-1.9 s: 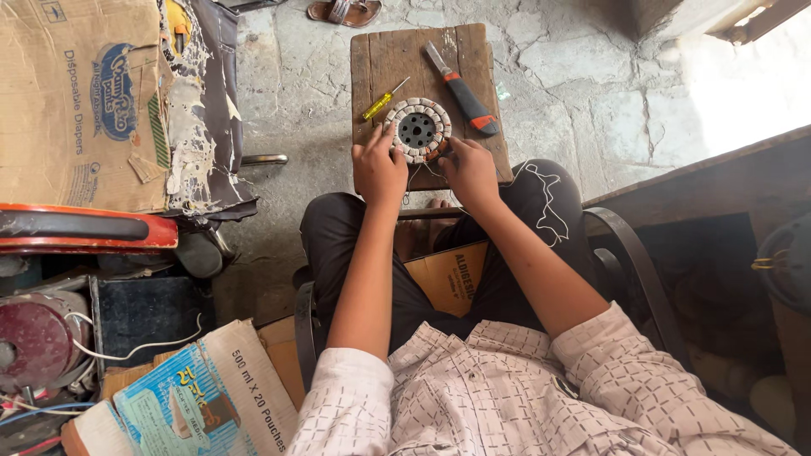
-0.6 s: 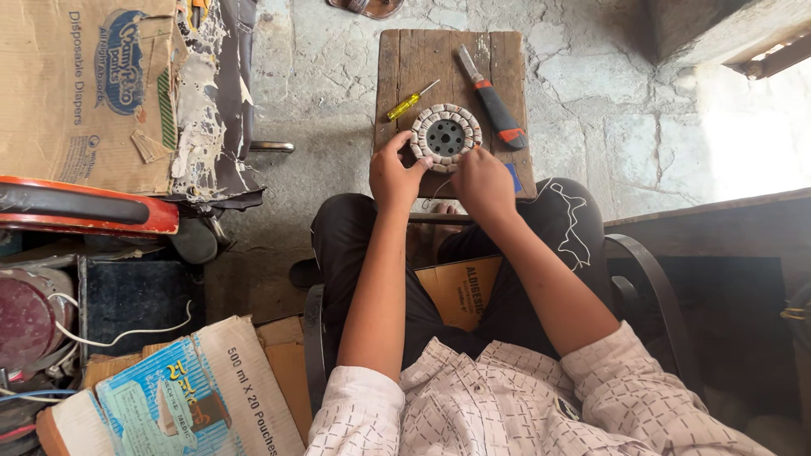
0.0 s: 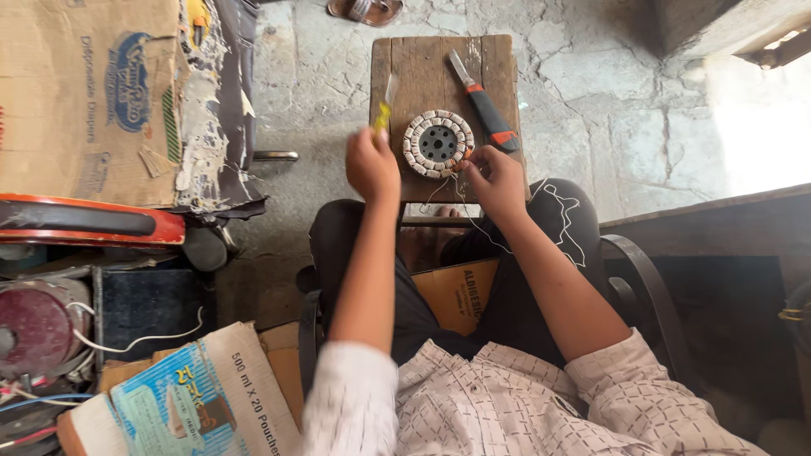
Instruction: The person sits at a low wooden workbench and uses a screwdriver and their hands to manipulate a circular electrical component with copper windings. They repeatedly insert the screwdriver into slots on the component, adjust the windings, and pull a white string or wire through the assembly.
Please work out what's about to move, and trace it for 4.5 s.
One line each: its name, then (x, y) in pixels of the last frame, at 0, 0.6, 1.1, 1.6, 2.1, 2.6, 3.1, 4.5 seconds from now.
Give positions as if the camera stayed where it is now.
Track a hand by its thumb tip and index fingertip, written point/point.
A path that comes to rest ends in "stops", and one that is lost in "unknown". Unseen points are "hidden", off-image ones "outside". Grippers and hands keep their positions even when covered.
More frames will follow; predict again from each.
small yellow screwdriver: (385, 108) (423, 186) (426, 185) (425, 181) (430, 181) (451, 186) (442, 210) (438, 209)
long white string: (565, 233) (557, 231) (554, 233) (555, 231) (552, 235) (548, 241) (558, 241) (559, 241)
left hand: (381, 128)/(375, 135) (396, 197)/(392, 190) (398, 197)/(395, 187) (393, 190)/(395, 177) (401, 193)/(398, 184) (450, 215)/(440, 205) (399, 156)/(392, 156) (410, 153)/(398, 150)
right hand: (466, 163)/(473, 162) (462, 157)/(470, 158) (461, 161)/(468, 160) (460, 160)/(467, 159) (456, 159)/(464, 161) (442, 190)/(439, 194) (441, 197)/(431, 201) (439, 193)/(428, 203)

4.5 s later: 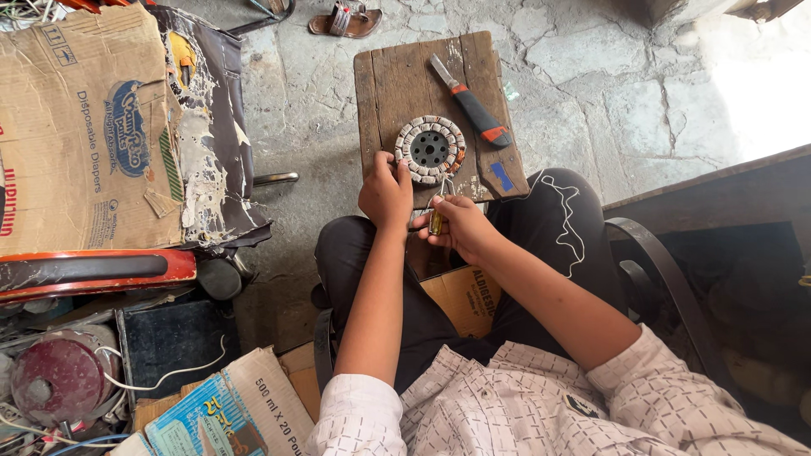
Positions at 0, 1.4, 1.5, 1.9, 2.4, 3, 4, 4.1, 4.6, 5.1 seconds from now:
small yellow screwdriver: (438, 214) (439, 215) (438, 215) (431, 214) (433, 213) (416, 224) (443, 208) (443, 208) (439, 211) (440, 220)
left hand: (404, 161)/(392, 160) (403, 161)/(391, 161) (403, 161)/(391, 161) (403, 160)/(390, 160) (401, 159)/(390, 160) (393, 160)/(381, 160) (432, 179)/(391, 162) stops
right hand: (437, 197)/(428, 208) (438, 198)/(427, 209) (438, 197)/(428, 208) (433, 196)/(425, 205) (434, 209)/(441, 214) (419, 233)/(423, 241) (438, 215)/(438, 223) (438, 214)/(437, 224) (437, 215)/(431, 224) (438, 207)/(430, 216)

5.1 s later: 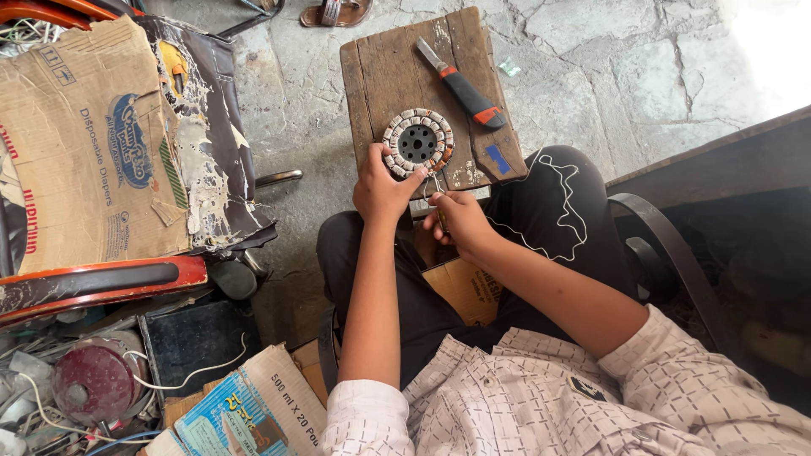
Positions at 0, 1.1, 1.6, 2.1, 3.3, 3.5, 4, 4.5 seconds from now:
small yellow screwdriver: (438, 209) (472, 144) (467, 140) stops
left hand: (424, 170)/(387, 154) (430, 174)/(430, 175) (412, 166)/(409, 164) (427, 171)/(423, 170) (424, 174)/(408, 161) (425, 173)/(409, 161) (427, 170)/(410, 160) (403, 153)/(404, 156)
right hand: (436, 195)/(429, 205) (462, 153)/(460, 156) (469, 158)/(477, 140) (437, 183)/(441, 177) (424, 177)/(437, 176) (435, 162)/(444, 162) (431, 164)/(443, 166) (428, 175)/(442, 173)

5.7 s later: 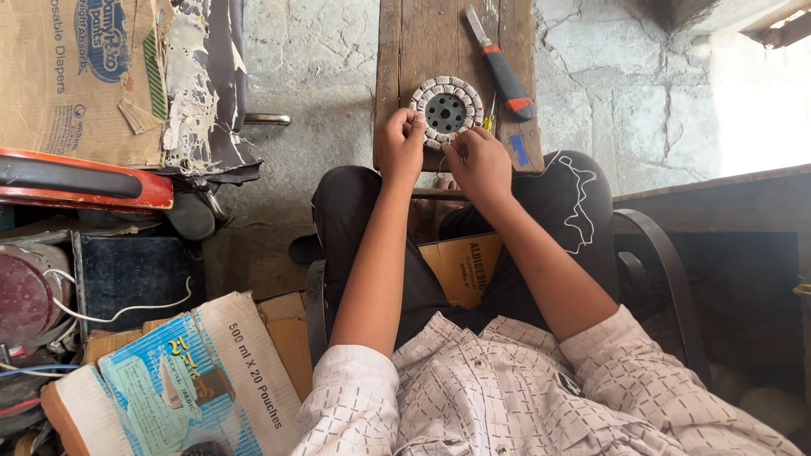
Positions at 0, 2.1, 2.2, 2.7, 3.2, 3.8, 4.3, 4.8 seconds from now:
long white string: (574, 215) (637, 112) (644, 123) (652, 181) (570, 253) (464, 222) stops
left hand: (424, 115)/(423, 123) (448, 143)/(446, 137) (449, 145)/(448, 138) (451, 143)/(448, 140) (441, 140)/(440, 142) (447, 146)/(448, 133) (452, 142)/(443, 140) (452, 143)/(442, 139)

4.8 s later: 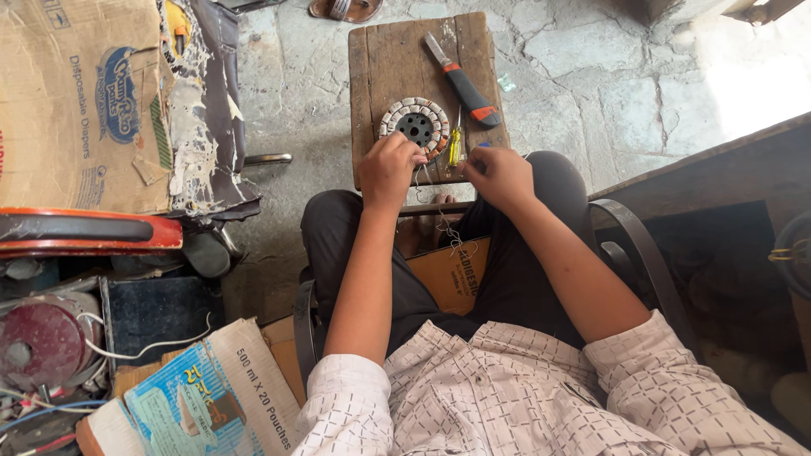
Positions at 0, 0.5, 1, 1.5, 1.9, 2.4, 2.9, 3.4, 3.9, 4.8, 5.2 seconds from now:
long white string: (447, 228) (445, 224) (444, 226) (445, 226) (447, 224) (448, 222) (446, 217) (453, 158) (463, 151) (435, 160) (431, 149)
left hand: (425, 158)/(415, 155) (424, 146)/(411, 148) (409, 132)/(402, 139) (407, 137)/(403, 137) (409, 140)/(405, 139) (414, 137)/(406, 141) (416, 137)/(408, 139) (415, 134)/(407, 139) (438, 156)/(434, 148) (426, 138)/(418, 136) (433, 140)/(425, 141)
right hand: (459, 168)/(471, 168) (425, 167)/(430, 157) (417, 166)/(423, 162) (425, 159)/(430, 156) (431, 155)/(434, 152) (433, 153)/(435, 153) (436, 152)/(439, 150) (476, 140)/(478, 139) (487, 135)/(488, 135) (456, 152)/(459, 145) (428, 163)/(433, 155)

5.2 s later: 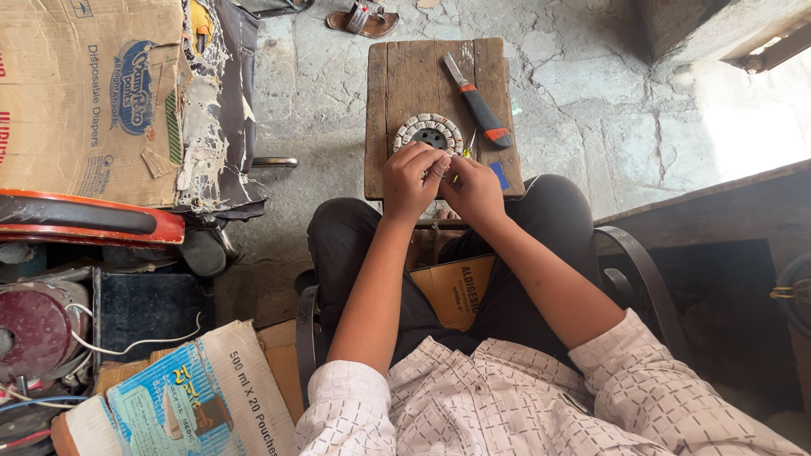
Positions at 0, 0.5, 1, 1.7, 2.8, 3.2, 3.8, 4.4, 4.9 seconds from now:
long white string: (446, 165) (443, 175) (453, 168) (451, 162) (481, 162) (473, 165) (446, 174) (463, 161) (478, 151)
left hand: (450, 156)/(442, 157) (432, 157)/(439, 152) (443, 162)/(442, 159) (442, 163)/(437, 158) (403, 149)/(390, 143) stops
right hand: (441, 178)/(446, 171) (449, 168)/(454, 165) (464, 162)/(467, 159) (455, 163)/(460, 160) (515, 151)/(543, 131) (484, 165)/(495, 148) (456, 169)/(457, 166) (487, 149)/(490, 148) (519, 133)/(519, 133)

